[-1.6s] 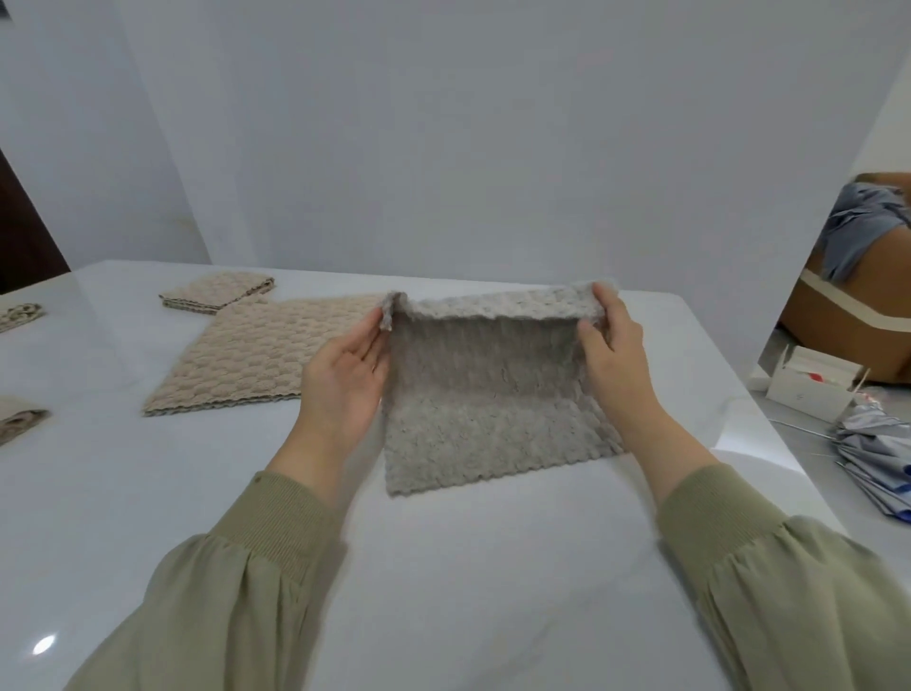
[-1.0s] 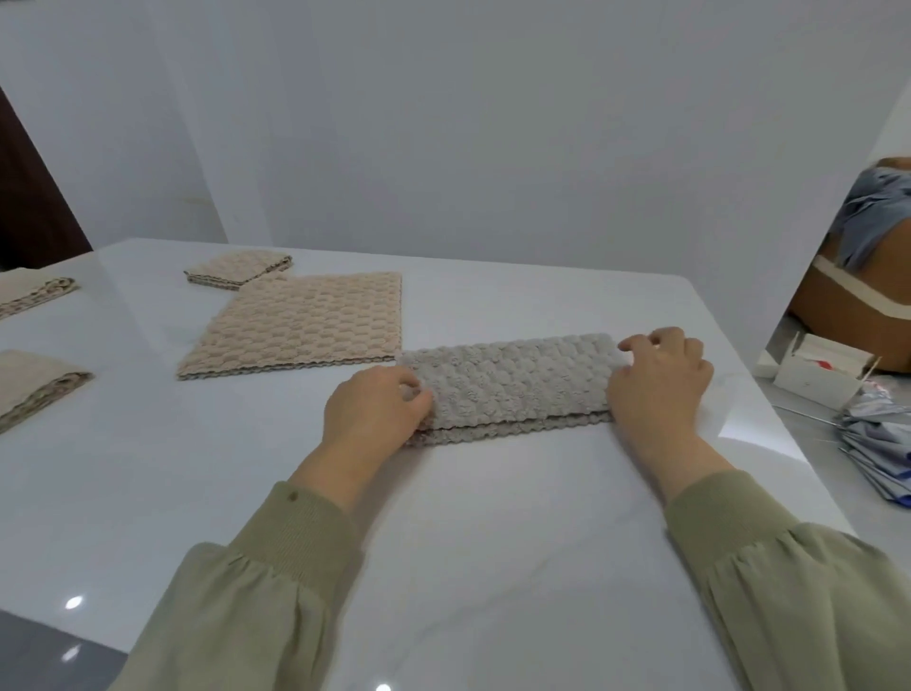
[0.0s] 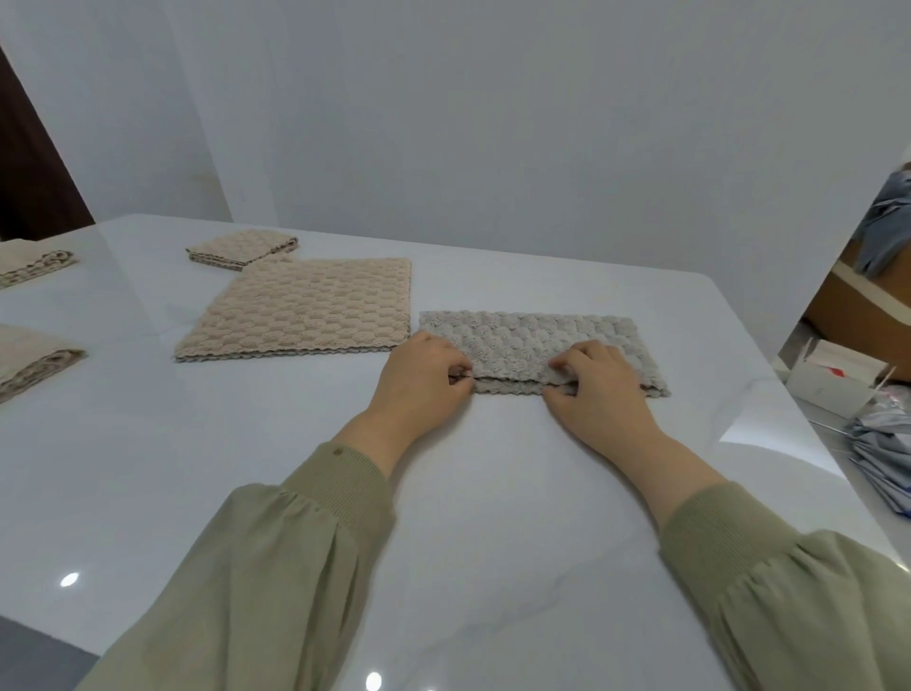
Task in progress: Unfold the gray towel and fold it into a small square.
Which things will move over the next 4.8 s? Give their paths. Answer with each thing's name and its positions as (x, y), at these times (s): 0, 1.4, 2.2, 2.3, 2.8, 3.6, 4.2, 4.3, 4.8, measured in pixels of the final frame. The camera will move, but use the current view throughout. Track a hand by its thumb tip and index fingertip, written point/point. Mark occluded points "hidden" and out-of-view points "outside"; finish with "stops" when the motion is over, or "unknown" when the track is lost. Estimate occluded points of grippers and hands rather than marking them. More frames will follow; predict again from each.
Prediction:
left hand: (470, 370)/(471, 364) (466, 359)/(460, 337) (473, 365)/(465, 336) (472, 347)/(464, 331) (485, 356)/(475, 323) (502, 363)/(483, 325) (502, 361)/(483, 325) (502, 361)/(484, 324) (493, 307)/(496, 262)
right hand: (552, 385)/(556, 368) (639, 362)/(661, 363) (614, 364)/(623, 349) (610, 349)/(621, 331) (543, 334)/(545, 317) (616, 332)/(619, 331) (611, 332)/(618, 325) (614, 324)/(618, 313) (545, 285)/(547, 260)

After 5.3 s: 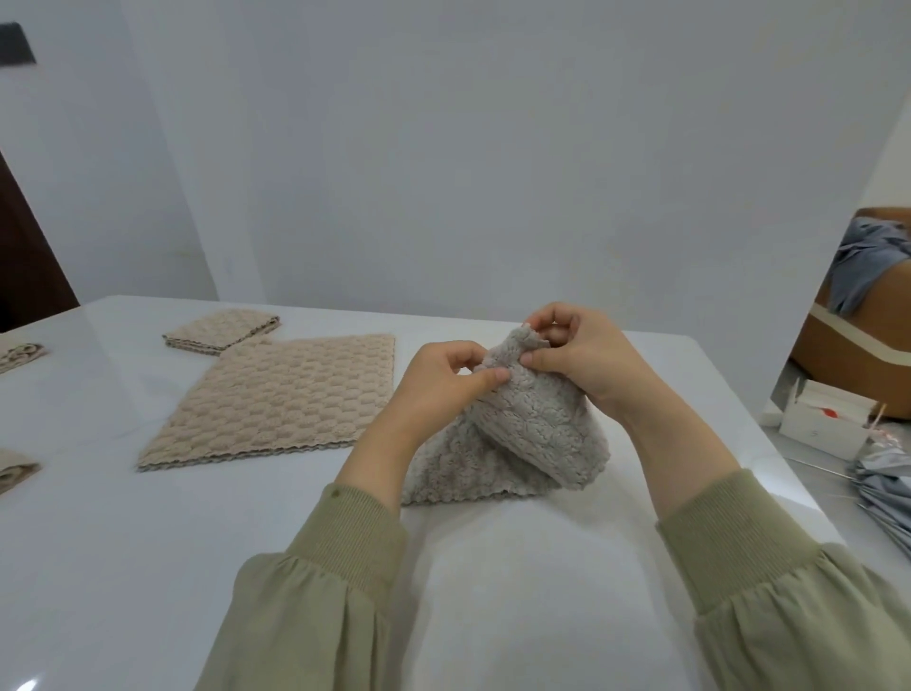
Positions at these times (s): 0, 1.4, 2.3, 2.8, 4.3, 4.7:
gray textured towel: (520, 427) (530, 479) (507, 458) (511, 480) stops
left hand: (509, 371)/(500, 380) (471, 341)/(450, 354) (435, 388)/(461, 403) (464, 477)/(463, 452) (521, 531)/(507, 449) (516, 540)/(510, 462)
right hand: (517, 362)/(521, 337) (548, 314)/(551, 320) (563, 387)/(538, 393) (587, 471)/(570, 457) (575, 497)/(567, 495) (584, 527)/(569, 529)

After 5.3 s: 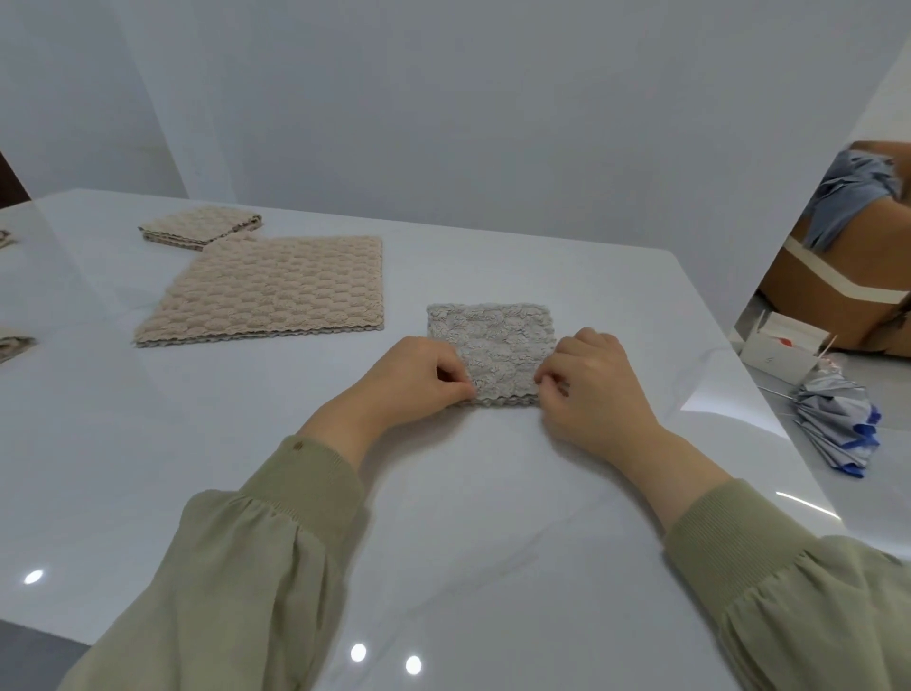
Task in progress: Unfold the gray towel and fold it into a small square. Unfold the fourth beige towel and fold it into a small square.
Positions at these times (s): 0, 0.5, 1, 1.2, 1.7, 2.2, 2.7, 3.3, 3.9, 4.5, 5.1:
gray textured towel: (494, 352) (479, 357) (478, 361) (476, 357) (487, 354) (501, 302) (501, 257) stops
beige textured towel: (276, 286) (276, 286) (276, 286) (276, 286) (276, 286) (276, 286) (276, 286) (276, 286) (276, 286) (270, 282) (372, 350)
left hand: (472, 390)/(466, 395) (412, 305)/(426, 316) (428, 313)/(428, 297) (433, 312)/(431, 299) (441, 392)/(444, 371) (437, 323)/(446, 325) (446, 271)/(456, 269) (455, 298)/(459, 306) (341, 331)/(345, 316) (323, 300)/(328, 309) (303, 320)/(313, 303)
right hand: (551, 373)/(542, 384) (475, 333)/(485, 307) (477, 336)/(495, 307) (491, 332)/(504, 299) (526, 413)/(528, 384) (521, 344)/(526, 338) (513, 280)/(518, 276) (515, 323)/(516, 306) (421, 338)/(419, 324) (422, 326)/(415, 319) (415, 311)/(431, 292)

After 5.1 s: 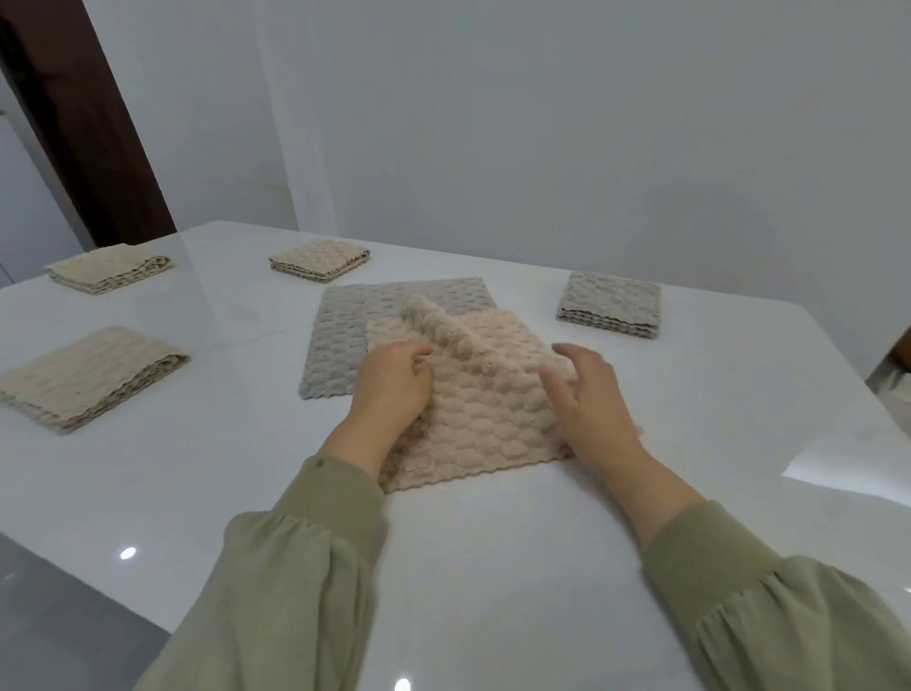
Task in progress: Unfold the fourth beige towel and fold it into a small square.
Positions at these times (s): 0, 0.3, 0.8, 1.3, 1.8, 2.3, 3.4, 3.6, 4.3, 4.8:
beige textured towel: (477, 392) (501, 390) (557, 397) (583, 399) (582, 448) (585, 453) (573, 428) (572, 424) (581, 442) (573, 450)
gray textured towel: (363, 325) (363, 325) (407, 337) stops
left hand: (423, 361)/(431, 344) (463, 365)/(466, 351) (464, 385)/(444, 347) (433, 368)/(406, 388) (520, 365)/(529, 372) (534, 395)/(542, 377) (636, 485)/(627, 434) (648, 529)/(644, 451) (571, 426)/(571, 407) (464, 346)/(475, 334)
right hand: (540, 363)/(552, 342) (573, 383)/(568, 388) (544, 428)/(552, 402) (620, 402)/(610, 405) (614, 417)/(638, 460) (579, 431)/(587, 396) (703, 442)/(699, 439) (721, 482)/(692, 455) (689, 449)/(689, 432) (682, 377)/(683, 393)

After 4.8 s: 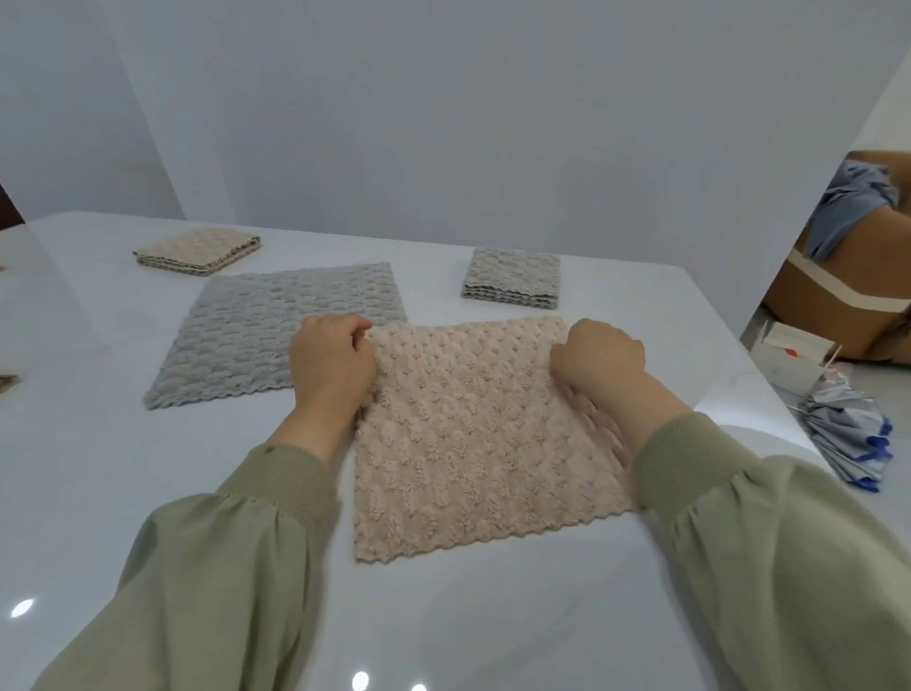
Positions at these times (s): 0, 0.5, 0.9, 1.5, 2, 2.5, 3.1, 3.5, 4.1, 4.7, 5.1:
beige textured towel: (481, 427) (482, 432) (479, 431) (476, 432) (488, 424) (503, 384) (529, 391) (546, 389) (555, 383) stops
left hand: (355, 333)/(367, 318) (382, 345)/(362, 315) (372, 347)/(369, 290) (393, 333)/(389, 350) (375, 323)/(372, 325) (393, 305)/(400, 285) (401, 366)/(409, 345) (468, 394)/(468, 381) (482, 404)/(490, 398) (462, 411)/(474, 421) (469, 399)/(463, 410)
right hand: (575, 344)/(576, 359) (540, 341)/(547, 316) (539, 340)/(538, 323) (549, 348)/(531, 325) (582, 325)/(571, 314) (601, 293)/(588, 276) (670, 398)/(655, 390) (646, 406)/(650, 395) (601, 418)/(596, 401) (619, 428)/(599, 433) (611, 427)/(586, 432)

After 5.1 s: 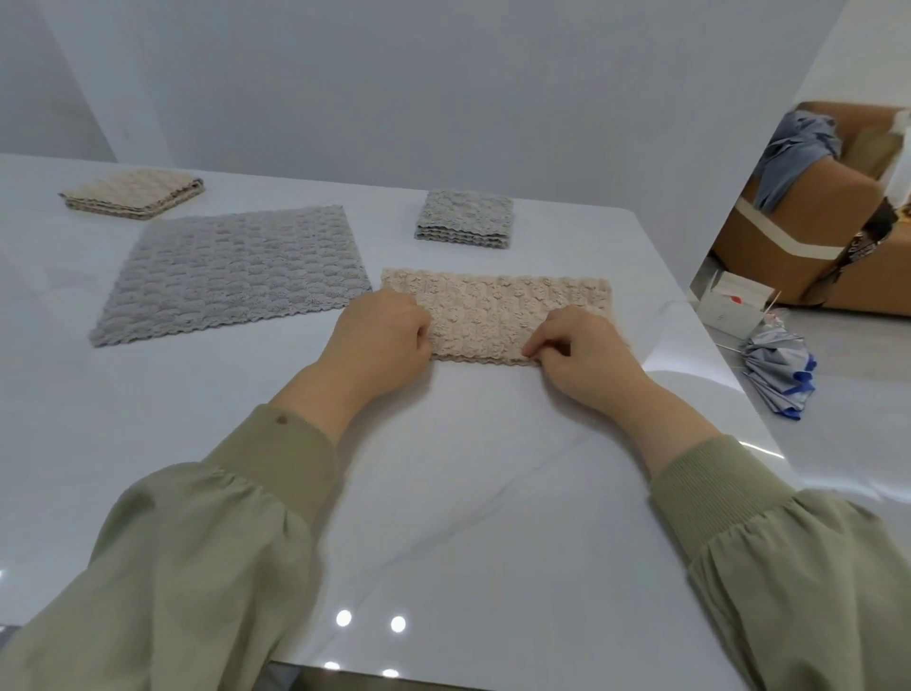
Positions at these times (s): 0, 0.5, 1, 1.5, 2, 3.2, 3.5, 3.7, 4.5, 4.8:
beige textured towel: (498, 315) (502, 316) (501, 317) (502, 319) (490, 320) (510, 328) (502, 327) (504, 329) (498, 330) (530, 363)
left hand: (416, 325)/(412, 338) (519, 328)/(494, 292) (521, 332)/(488, 289) (471, 305)/(468, 322) (437, 290)/(439, 279) (452, 295)/(441, 279) (468, 311)/(458, 283) (470, 314)/(458, 282) (441, 276)/(392, 235) (445, 302)/(417, 247)
right hand: (548, 347)/(525, 353) (623, 327)/(637, 336) (630, 339)/(641, 329) (592, 322)/(592, 315) (505, 309)/(513, 281) (576, 286)/(582, 260) (508, 282)/(508, 261) (496, 287)/(487, 273) (521, 285)/(521, 287) (546, 311)/(564, 309)

